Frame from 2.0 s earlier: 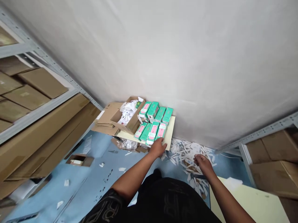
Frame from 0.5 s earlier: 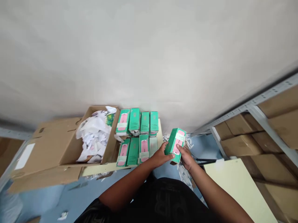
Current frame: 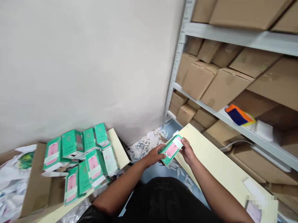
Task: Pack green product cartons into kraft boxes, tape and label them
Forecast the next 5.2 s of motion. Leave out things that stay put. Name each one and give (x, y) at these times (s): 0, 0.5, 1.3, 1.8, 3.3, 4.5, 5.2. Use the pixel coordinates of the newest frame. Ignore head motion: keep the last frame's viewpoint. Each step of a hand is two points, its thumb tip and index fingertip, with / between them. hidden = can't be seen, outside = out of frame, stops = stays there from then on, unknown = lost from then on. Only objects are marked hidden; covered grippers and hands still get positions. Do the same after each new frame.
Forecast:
green product carton: (171, 150) (205, 154) (200, 148) (202, 150) (198, 151) (208, 148) (208, 148)
pale blue bottle with silver cap: hidden (194, 148) (199, 148) (200, 149) (211, 139) (223, 141) (226, 143)
left hand: (165, 156)/(166, 145) (203, 158)/(197, 140) (193, 150)/(201, 144) (198, 153)/(203, 146) (209, 142)/(213, 135) (229, 135)/(226, 134) (233, 138)/(228, 136)
right hand: (180, 140)/(179, 139) (206, 158)/(202, 158) (202, 152)/(204, 147) (201, 154)/(202, 148) (196, 154)/(202, 146) (225, 149)/(217, 145) (225, 152)/(226, 149)

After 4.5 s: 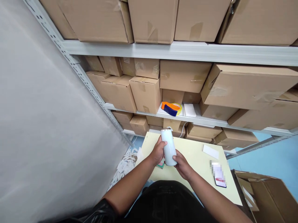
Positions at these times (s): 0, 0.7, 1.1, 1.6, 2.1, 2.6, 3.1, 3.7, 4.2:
green product carton: (161, 164) (161, 164) (161, 164) (161, 164) (162, 154) (171, 147) (167, 154) (168, 156) (168, 153)
pale blue bottle with silver cap: (169, 147) (172, 146) (172, 144) (176, 149) (184, 155) (197, 161) (182, 145) (170, 153) (169, 152)
left hand: (168, 140)/(168, 137) (172, 140)/(171, 137) (171, 138)/(172, 139) (177, 156)/(180, 142) (169, 146)/(165, 143) (170, 151)/(167, 139) (168, 159)/(168, 147) (167, 160)/(168, 151) (167, 160)/(168, 147)
right hand: (172, 154)/(169, 151) (174, 156)/(176, 149) (177, 153)/(178, 148) (177, 149)/(181, 137) (185, 152)/(190, 146) (198, 160)/(204, 155) (185, 148)/(191, 140) (168, 157)/(170, 148) (173, 157)/(174, 148)

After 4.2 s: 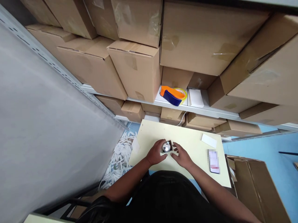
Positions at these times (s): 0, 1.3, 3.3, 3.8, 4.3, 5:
green product carton: (167, 148) (159, 141) (150, 126) stops
pale blue bottle with silver cap: (167, 146) (160, 138) hidden hidden hidden hidden
left hand: (165, 155)/(166, 141) (160, 149)/(156, 140) (167, 204)/(166, 197) outside outside outside
right hand: (171, 153)/(173, 142) (162, 151)/(161, 143) unknown

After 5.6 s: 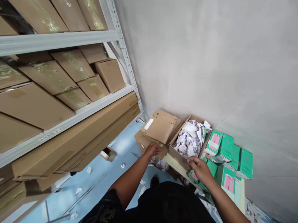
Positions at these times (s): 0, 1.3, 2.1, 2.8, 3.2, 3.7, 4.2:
kraft box with white label: (160, 127) (179, 139) outside hidden hidden hidden hidden
left hand: (160, 142)/(159, 146) (157, 133)/(161, 128) outside unknown
right hand: (188, 160)/(187, 164) (208, 154)/(210, 151) unknown

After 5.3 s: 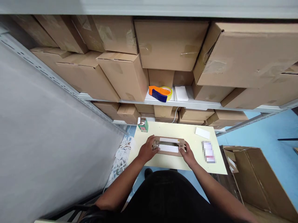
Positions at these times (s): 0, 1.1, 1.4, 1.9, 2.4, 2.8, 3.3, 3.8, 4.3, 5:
orange and blue tape dispenser: (160, 94) (160, 94) (159, 93) (169, 95) (195, 146) (193, 152) (192, 151) (198, 154) (194, 152) (172, 150)
left hand: (158, 149)/(157, 138) (150, 150)/(150, 143) (141, 155)/(143, 150) (140, 154)/(143, 152) (154, 142)/(155, 139) (155, 144)/(155, 140) (159, 147)/(158, 137) (160, 148)/(162, 145) (161, 149)/(165, 148) (158, 143)/(163, 143)
right hand: (180, 147)/(182, 140) (173, 112)/(172, 110) (158, 98)/(160, 95) (169, 100)/(172, 98) (195, 151)/(198, 152) (192, 157)/(194, 155) (191, 153)/(193, 145) (179, 150)/(182, 142) (192, 157)/(194, 158) (175, 146)/(181, 154)

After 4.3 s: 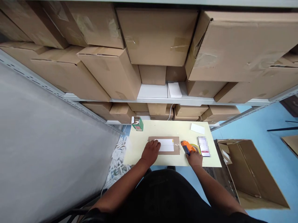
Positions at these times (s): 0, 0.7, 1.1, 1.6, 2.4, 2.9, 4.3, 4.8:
kraft box with white label: (164, 146) (162, 149) (162, 150) (165, 149) (171, 152) (170, 151) (169, 142) (169, 137)
orange and blue tape dispenser: (190, 148) (167, 148) (163, 149) (163, 148) (161, 149) (162, 147) (185, 144) (181, 143)
left hand: (156, 147)/(161, 146) (152, 142)/(158, 142) (155, 145)/(155, 147) (151, 145)/(151, 147) (152, 150)/(152, 150) (162, 163)/(154, 140) (162, 153)/(159, 138) (161, 150)/(158, 135)
right hand: (188, 153)/(190, 154) (169, 145)/(177, 151) (165, 145)/(173, 150) (164, 144)/(172, 149) (158, 144)/(168, 147) (159, 142)/(169, 146) (183, 139)/(191, 144) (180, 143)/(187, 145)

